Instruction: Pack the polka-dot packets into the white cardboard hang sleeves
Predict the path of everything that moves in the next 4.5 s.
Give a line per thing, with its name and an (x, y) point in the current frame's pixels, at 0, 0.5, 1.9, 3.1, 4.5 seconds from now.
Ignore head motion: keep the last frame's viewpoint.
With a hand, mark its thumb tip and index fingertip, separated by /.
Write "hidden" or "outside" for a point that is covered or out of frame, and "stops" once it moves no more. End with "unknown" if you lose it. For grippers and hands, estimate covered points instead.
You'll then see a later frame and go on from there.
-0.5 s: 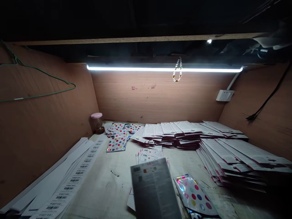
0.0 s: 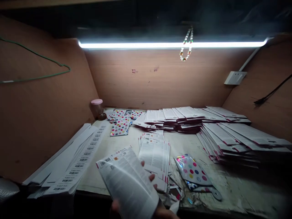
white cardboard hang sleeve: hidden (120, 188) (128, 178) (152, 173) (150, 171)
polka-dot foil packet: (193, 173) (191, 172) (158, 202) hidden hidden

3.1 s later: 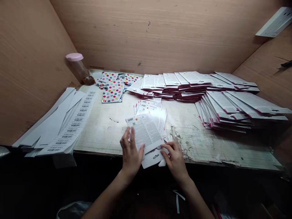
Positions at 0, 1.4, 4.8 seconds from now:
left hand: (146, 145)/(140, 131) (142, 165)/(147, 159) unknown
right hand: (164, 150)/(161, 146) (157, 163)/(154, 156) unknown

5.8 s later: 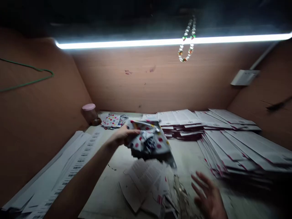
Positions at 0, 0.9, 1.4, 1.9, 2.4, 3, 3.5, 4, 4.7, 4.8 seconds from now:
white cardboard hang sleeve: (138, 183) (143, 169) (141, 181) (134, 181) (129, 181) (138, 181) (151, 193) (150, 182) stops
bunch of polka-dot packets: (149, 141) (192, 177) stops
polka-dot foil packet: hidden (192, 168) (192, 168) (191, 168) (190, 167) outside hidden hidden hidden hidden
white adhesive backing strip: hidden hidden hidden hidden hidden hidden hidden hidden (160, 211) outside
left hand: (140, 131)/(138, 130) (134, 172)/(133, 170) (141, 217)/(139, 192) unknown
right hand: (197, 193)/(201, 175) (164, 199)/(158, 195) (163, 199)/(159, 193) (180, 189)/(179, 178) (194, 187)/(184, 171) outside/(153, 201) outside (163, 199)/(161, 200) outside outside

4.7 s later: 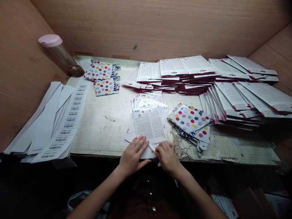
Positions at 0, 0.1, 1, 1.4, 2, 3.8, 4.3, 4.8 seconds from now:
white cardboard hang sleeve: (149, 129) (150, 130) (151, 135) (152, 135) (151, 129) hidden hidden hidden
white cardboard hang sleeve: hidden hidden hidden hidden hidden (143, 127) (138, 120) (139, 124)
white adhesive backing strip: (157, 147) (146, 165) hidden hidden hidden hidden hidden hidden
left hand: (150, 160)/(149, 141) (150, 161)/(149, 142) (142, 161)/(148, 157) (142, 162)/(148, 158) (139, 149)/(132, 150) (124, 96)/(112, 95) unknown
right hand: (156, 152)/(155, 154) (155, 167)/(156, 170) (161, 169)/(156, 165) (159, 166)/(157, 162) (153, 150)/(153, 150) (177, 134)/(183, 119) (157, 147)/(151, 143) (172, 139)/(165, 135)

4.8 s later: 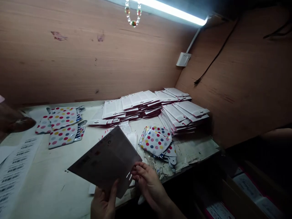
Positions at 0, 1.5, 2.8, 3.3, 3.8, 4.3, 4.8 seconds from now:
white cardboard hang sleeve: (109, 163) (97, 176) (100, 174) (121, 181) (123, 163) (124, 163) (126, 166)
polka-dot foil packet: hidden (154, 153) (131, 188) hidden hidden hidden hidden
left hand: (116, 180)/(109, 173) (97, 176)/(110, 159) (80, 180)/(112, 155) (106, 178)/(130, 164) (122, 185)/(124, 170) (130, 205)/(127, 177) (125, 210)/(129, 193)
right hand: (139, 166)/(136, 164) (160, 166)/(151, 151) (132, 199)/(127, 186) (124, 195)/(121, 184) (138, 171)/(135, 172) (135, 171)/(135, 175) outside/(138, 206)

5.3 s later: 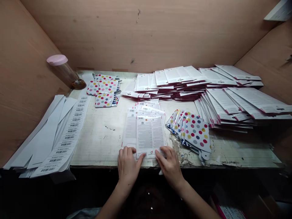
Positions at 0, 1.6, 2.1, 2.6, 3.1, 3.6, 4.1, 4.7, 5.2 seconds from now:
white cardboard hang sleeve: hidden (128, 152) (140, 151) (150, 150) (141, 146) (146, 147) (144, 143) (159, 159) (148, 143)
polka-dot foil packet: (198, 132) (198, 132) (198, 132) (198, 132) (191, 135) (189, 140) (172, 184) hidden hidden
right hand: (158, 156)/(155, 151) (167, 159)/(150, 152) unknown

